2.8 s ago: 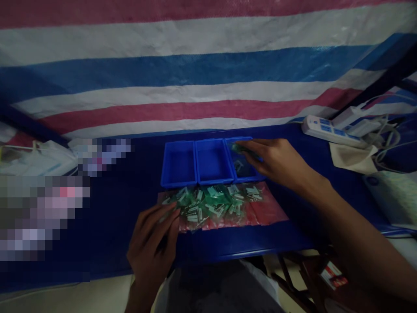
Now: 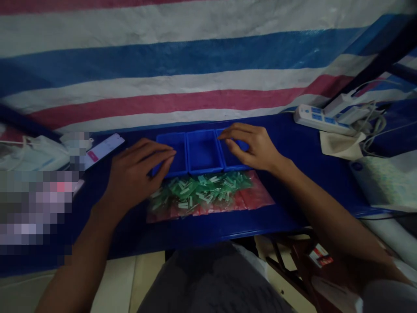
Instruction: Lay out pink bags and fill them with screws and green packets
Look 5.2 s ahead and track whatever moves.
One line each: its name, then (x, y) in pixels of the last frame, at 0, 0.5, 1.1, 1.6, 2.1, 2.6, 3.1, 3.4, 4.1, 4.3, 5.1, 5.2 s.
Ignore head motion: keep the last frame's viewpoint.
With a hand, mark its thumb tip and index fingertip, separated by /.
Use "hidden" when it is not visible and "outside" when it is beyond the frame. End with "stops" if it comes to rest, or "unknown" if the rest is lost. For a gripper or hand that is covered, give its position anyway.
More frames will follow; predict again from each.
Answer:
green packet of small parts: hidden hidden hidden hidden (220, 185) (225, 166) (206, 179) (200, 167) (231, 149) (232, 158) hidden hidden
left hand: (170, 160)/(178, 157) (163, 152)/(170, 147) (160, 153)/(170, 141) (161, 154)/(172, 143) (163, 154)/(173, 146) (172, 162)/(184, 155) (191, 179)/(198, 179) (192, 172)/(185, 149) (171, 153)/(170, 148) (173, 154)/(174, 150) (184, 169)/(192, 159) (191, 176)/(202, 167)
right hand: (227, 143)/(217, 144) (241, 144)/(224, 141) (243, 142)/(229, 144) (230, 161)/(220, 157) (214, 191)/(215, 180) (229, 160)/(224, 160) (209, 169)/(209, 164) (218, 173)/(206, 168) (238, 148)/(230, 140) (230, 155)/(230, 149) (227, 163)/(217, 163) (227, 160)/(221, 159)

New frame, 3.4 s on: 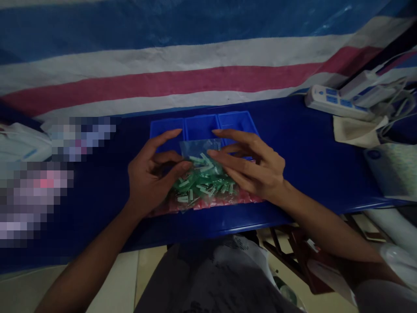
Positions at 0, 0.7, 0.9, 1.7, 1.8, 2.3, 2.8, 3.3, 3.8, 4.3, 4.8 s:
green packet of small parts: (201, 157) (234, 137) (235, 147) hidden hidden hidden (232, 145) stops
green packet of small parts: hidden hidden hidden (219, 156) (218, 155) (212, 167) (205, 174) (219, 142) (233, 137) (233, 141) (233, 142)
left hand: (191, 163)/(182, 136) (165, 141)/(165, 135) (168, 142)/(169, 137) (181, 159)/(191, 148) (190, 167)/(203, 157) (202, 175)/(205, 156) (196, 173)/(195, 144) (194, 161)/(193, 141) (180, 152)/(182, 140) stops
right hand: (222, 164)/(208, 158) (242, 136)/(233, 126) (233, 143)/(233, 137) (233, 152)/(221, 153) (233, 149)/(227, 148) (222, 166)/(218, 155) (216, 168)/(214, 165) (229, 144)/(229, 124) (235, 132)/(228, 129) (233, 146)/(226, 142) (236, 134)/(227, 135)

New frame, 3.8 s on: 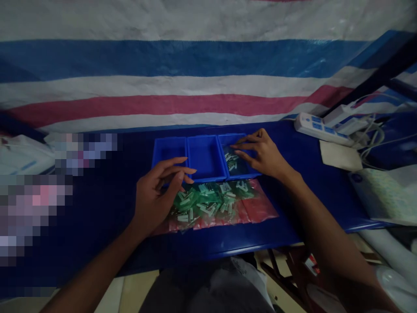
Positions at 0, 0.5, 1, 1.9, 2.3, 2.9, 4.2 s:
green packet of small parts: hidden hidden hidden hidden hidden (205, 196) (235, 158)
left hand: (187, 173)/(188, 161) (186, 172)/(188, 164) (185, 170)/(187, 163) (184, 170)/(187, 166) (184, 169)/(186, 165) (178, 167)/(185, 165) (183, 170)/(188, 165)
right hand: (235, 152)/(229, 148) (233, 164)/(227, 161) (236, 154)/(228, 154) (233, 160)/(226, 154) (226, 164)/(225, 151) (213, 196)/(203, 196) (241, 150)/(238, 143)

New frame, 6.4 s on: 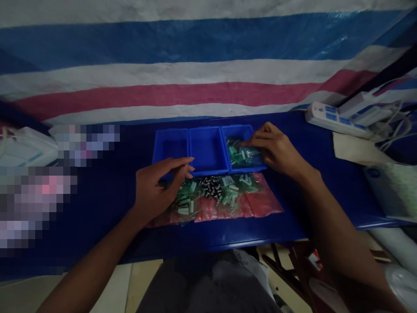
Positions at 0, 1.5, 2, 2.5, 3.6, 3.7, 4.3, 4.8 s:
green packet of small parts: (242, 154) (238, 154) (235, 148) (235, 148) (235, 148) hidden hidden hidden
green packet of small parts: (186, 190) (186, 190) (186, 189) (197, 192) (209, 176) (222, 159) (239, 153) (239, 153)
left hand: (188, 167)/(196, 161) (183, 164)/(193, 158) (189, 190)/(191, 185) (198, 180)/(196, 168) (200, 180)/(208, 178) (193, 174)/(202, 172) (186, 166)/(190, 167) (177, 158)/(183, 158)
right hand: (256, 144)/(236, 146) (251, 149)/(236, 151) (247, 158)/(235, 168) (219, 184)/(207, 181) (221, 172)/(215, 170) (235, 152)/(228, 150) (251, 139)/(236, 139) (237, 171)/(223, 175)

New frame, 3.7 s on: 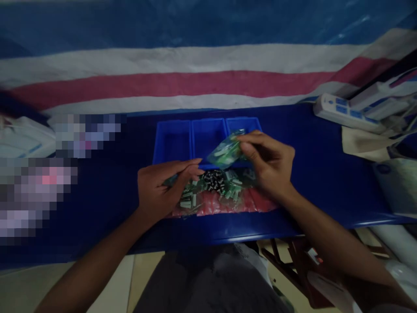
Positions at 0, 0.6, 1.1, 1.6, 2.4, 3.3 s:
green packet of small parts: (226, 151) (243, 146) stops
green packet of small parts: (190, 201) (190, 201) (190, 201) (192, 198) (208, 177) (212, 169)
left hand: (196, 167)/(206, 164) (188, 157)/(193, 159) (179, 149)/(185, 150) (185, 154)/(192, 150) (203, 176)/(213, 171) (204, 175)/(216, 168)
right hand: (240, 144)/(233, 142) (256, 132)/(239, 131) (241, 164)/(226, 168) (205, 198)/(201, 200) (221, 181)/(209, 175) (224, 169)/(216, 164)

